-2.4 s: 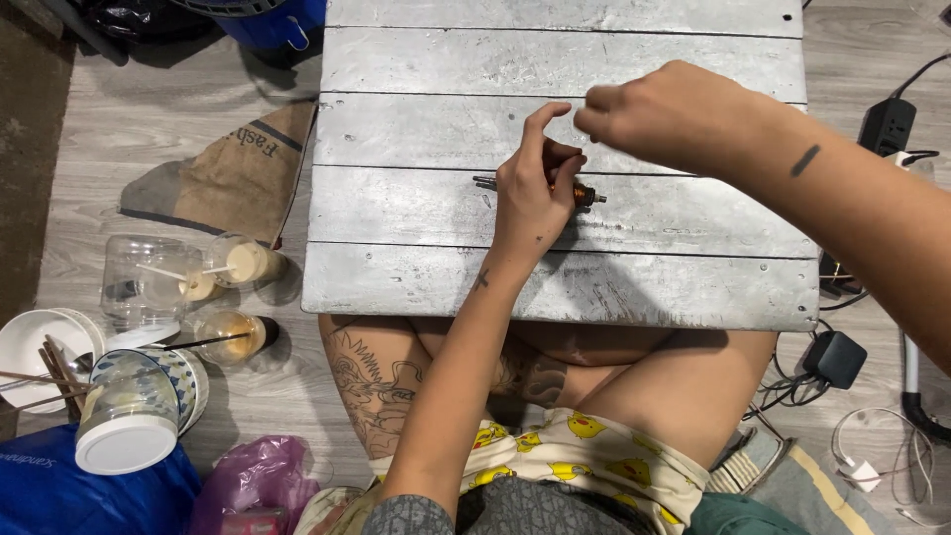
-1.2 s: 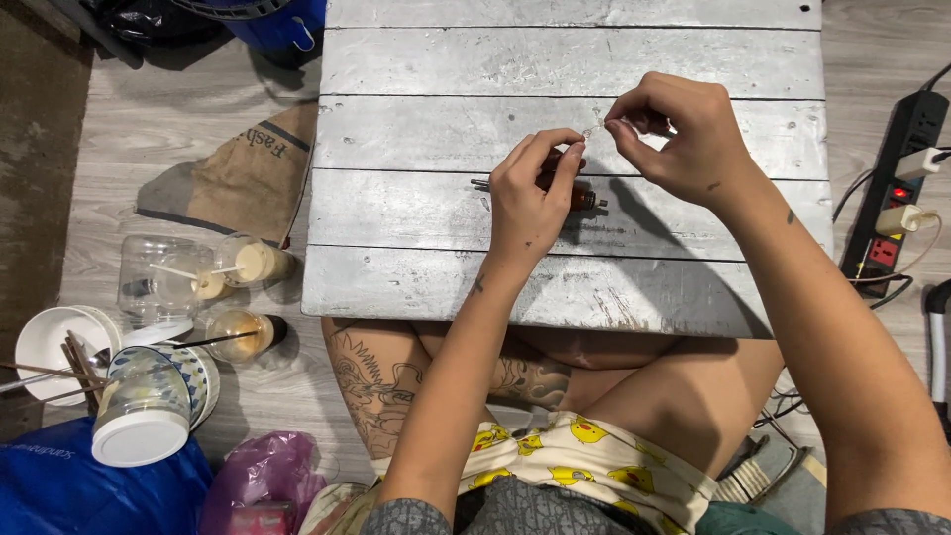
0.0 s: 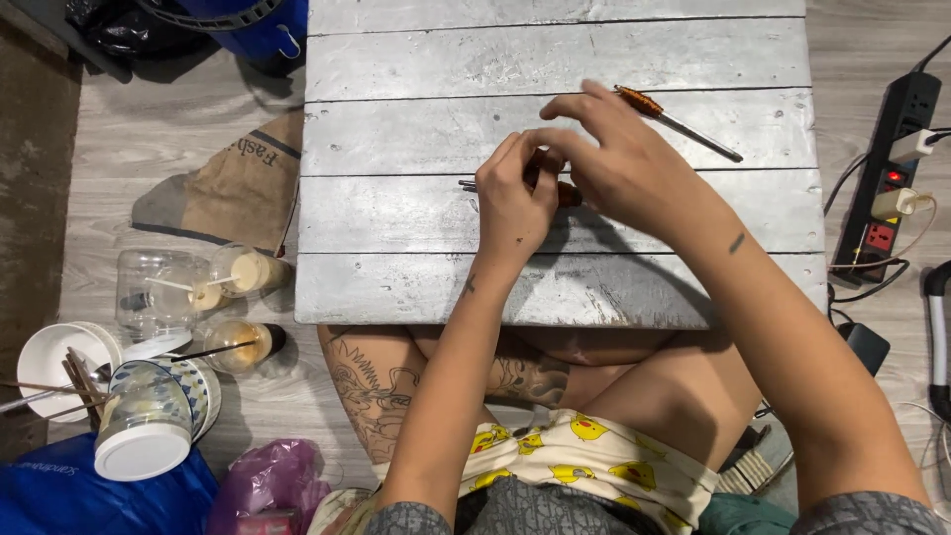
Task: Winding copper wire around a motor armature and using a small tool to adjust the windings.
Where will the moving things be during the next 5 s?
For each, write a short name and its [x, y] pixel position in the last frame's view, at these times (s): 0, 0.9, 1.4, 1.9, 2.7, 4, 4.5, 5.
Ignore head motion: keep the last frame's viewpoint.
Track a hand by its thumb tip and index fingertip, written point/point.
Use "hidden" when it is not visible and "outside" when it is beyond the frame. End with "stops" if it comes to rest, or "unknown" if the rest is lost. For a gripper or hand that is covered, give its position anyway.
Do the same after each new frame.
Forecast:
copper-wound motor armature: [556, 193] [545, 200] [541, 202] [550, 193] [562, 175] [512, 51] [540, 118] [581, 138]
left hand: [551, 158]/[557, 143] [518, 180]/[531, 117] [516, 183]/[523, 118] [523, 199]/[534, 90] [523, 183]/[578, 98] [520, 81]/[503, 30] [519, 111]/[534, 95] [562, 124]/[581, 102]
right hand: [562, 158]/[544, 135] [563, 188]/[562, 176] [532, 204]/[536, 192] [544, 158]/[542, 155] [566, 142]/[562, 137] [551, 121]/[551, 141] [591, 110]/[586, 120] [600, 90]/[587, 91]

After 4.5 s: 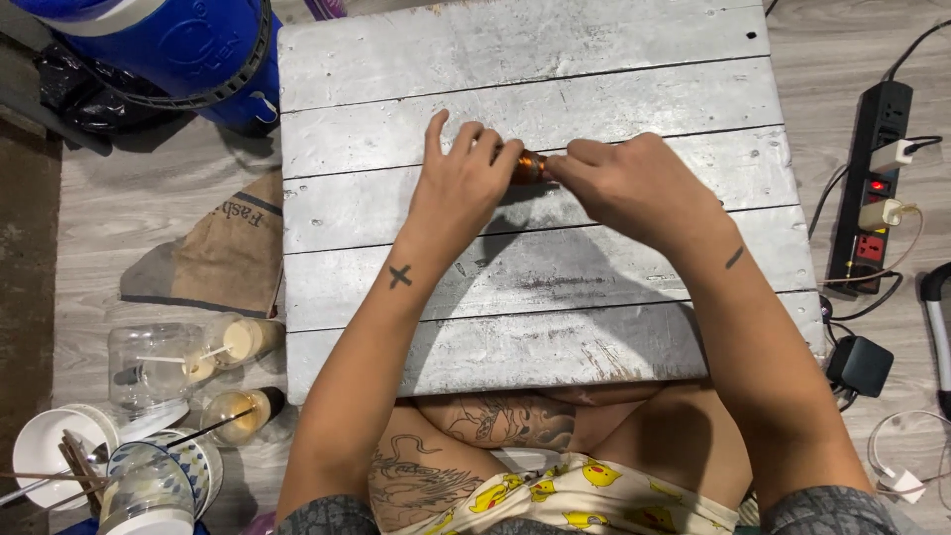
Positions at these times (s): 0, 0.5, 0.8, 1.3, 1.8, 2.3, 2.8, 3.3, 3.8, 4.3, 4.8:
copper-wound motor armature: [520, 166] [563, 189] [515, 142] [519, 160] [568, 206] [503, 144] [521, 172] [564, 198] [514, 137] [501, 155] [556, 205]
left hand: [498, 160]/[511, 145] [542, 176]/[559, 155] [490, 134]/[508, 108] [493, 150]/[512, 136] [554, 194]/[573, 170] [476, 171]/[494, 120] [492, 171]/[517, 153] [549, 183]/[568, 154] [517, 159]/[496, 113] [480, 174]/[485, 142] [528, 196]/[556, 172]
right hand: [570, 161]/[566, 171] [577, 138]/[564, 141] [541, 184]/[531, 196] [557, 164]/[546, 172] [581, 145]/[565, 149] [530, 206]/[531, 217] [556, 191]/[542, 175] [591, 144]/[578, 143] [560, 177]/[539, 188] [537, 200]/[540, 206] [582, 153]/[568, 151]

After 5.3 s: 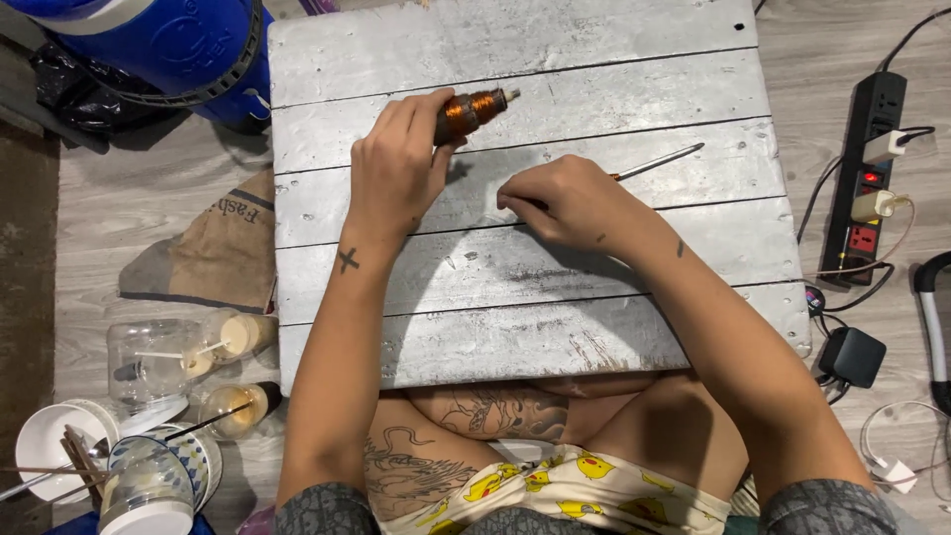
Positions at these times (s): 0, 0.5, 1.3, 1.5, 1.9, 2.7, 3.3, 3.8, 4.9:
copper-wound motor armature: [464, 114] [529, 182] [496, 156] [529, 187] [489, 140] [524, 179] [507, 166] [485, 141] [479, 141]
left hand: [445, 142]/[447, 89] [508, 165]/[519, 154] [467, 154]/[477, 139] [494, 176]/[516, 165] [466, 147]/[473, 124] [505, 178]/[511, 158] [485, 166]/[498, 147] [458, 145]/[473, 127] [455, 138]/[466, 124]
right hand: [513, 207]/[503, 207] [567, 129]/[551, 126] [538, 173]/[526, 174] [553, 128]/[541, 132] [509, 193]/[505, 206] [528, 173]/[517, 165] [547, 158]/[533, 161] [501, 207]/[492, 214] [495, 244]/[487, 246]

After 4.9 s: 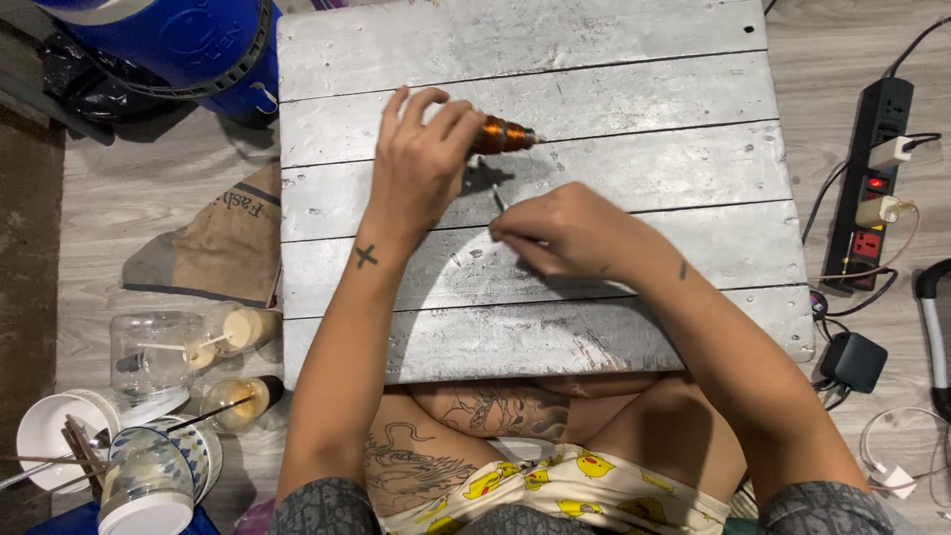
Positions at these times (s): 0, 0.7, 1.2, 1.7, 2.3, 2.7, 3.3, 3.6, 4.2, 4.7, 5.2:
copper-wound motor armature: [492, 135] [498, 130] [520, 162] [476, 112] [478, 112] [514, 145] [474, 116] [537, 152] [499, 130] [510, 122] [532, 157]
left hand: [468, 132]/[480, 118] [475, 129]/[483, 108] [506, 153]/[506, 140] [437, 122]/[456, 93] [436, 114]/[456, 90] [497, 132]/[499, 123] [433, 119]/[454, 98] [501, 143]/[520, 134] [470, 125]/[481, 109] [481, 120]/[486, 107] [518, 142]/[520, 137]
right hand: [505, 239]/[497, 241] [507, 215]/[507, 229] [567, 85]/[548, 95] [511, 254]/[506, 257] [492, 200]/[495, 218] [573, 31]/[561, 47] [503, 256]/[522, 268] [577, 10]/[569, 11] [546, 223]/[529, 214] [522, 184]/[505, 193] [581, 29]/[560, 36]

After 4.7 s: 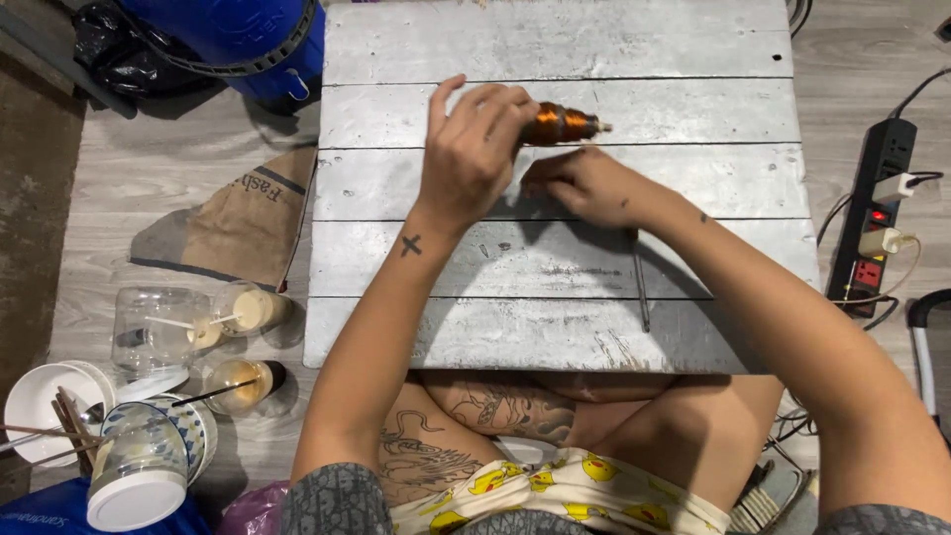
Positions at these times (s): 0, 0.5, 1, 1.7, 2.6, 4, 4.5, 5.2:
copper-wound motor armature: [550, 123] [569, 157] [525, 119] [513, 100] [539, 122] [537, 124] [568, 154] [546, 131]
left hand: [520, 120]/[531, 106] [556, 142]/[559, 137] [495, 121]/[513, 97] [484, 107]/[497, 77] [509, 113]/[522, 108] [519, 115]/[523, 107] [551, 135]/[556, 135] [527, 118]/[536, 111]
right hand: [550, 186]/[532, 194] [633, 38]/[614, 42] [536, 263]/[548, 265] [530, 209]/[526, 214] [528, 224]/[537, 238] [550, 182]/[546, 171] [644, 103]/[606, 98] [601, 127]/[565, 143]

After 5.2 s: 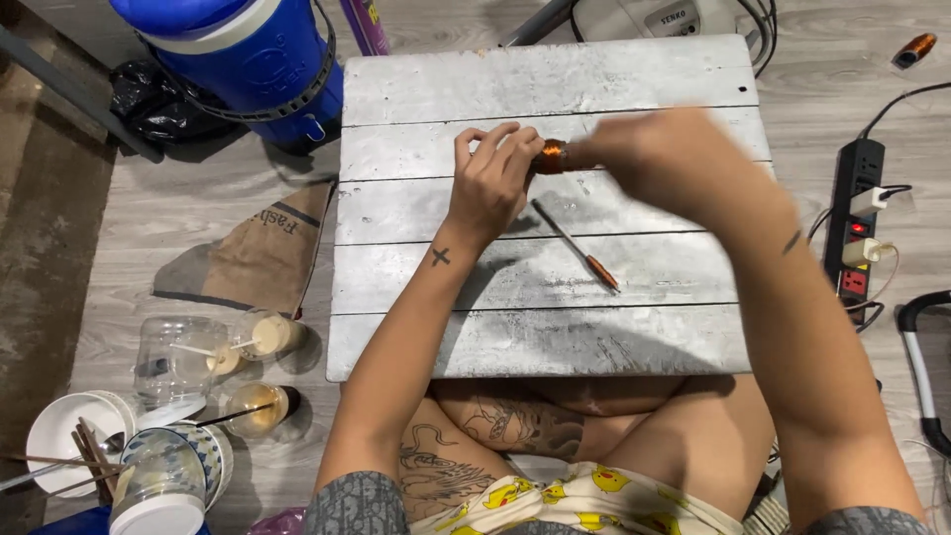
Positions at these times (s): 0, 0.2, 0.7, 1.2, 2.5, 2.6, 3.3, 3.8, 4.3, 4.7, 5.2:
copper-wound motor armature: [551, 156] [569, 175] [534, 144] [511, 128] [583, 200] [590, 206] [506, 135] [487, 128] [465, 128] stops
thin metal tool with copper-wrapped end: [575, 247] [575, 247] [575, 247] [575, 247] [575, 247] [575, 247] [575, 247] [575, 247] [617, 255] [652, 240] [648, 244]
left hand: [535, 145]/[542, 139] [553, 170]/[559, 157] [530, 153]/[523, 130] [529, 148]/[499, 122] [567, 183]/[572, 181] [577, 195]/[584, 184] [519, 150]/[507, 114] [503, 138]/[485, 109] [487, 133]/[461, 110] stops
right hand: [600, 148]/[570, 162] [606, 96]/[590, 97] [551, 229]/[548, 234] [567, 232]/[564, 239] [617, 129]/[607, 136] [612, 141]/[603, 139] [579, 183]/[567, 185] [543, 292]/[546, 238] [577, 281]/[601, 280] [658, 253]/[675, 258] [693, 230]/[677, 205]

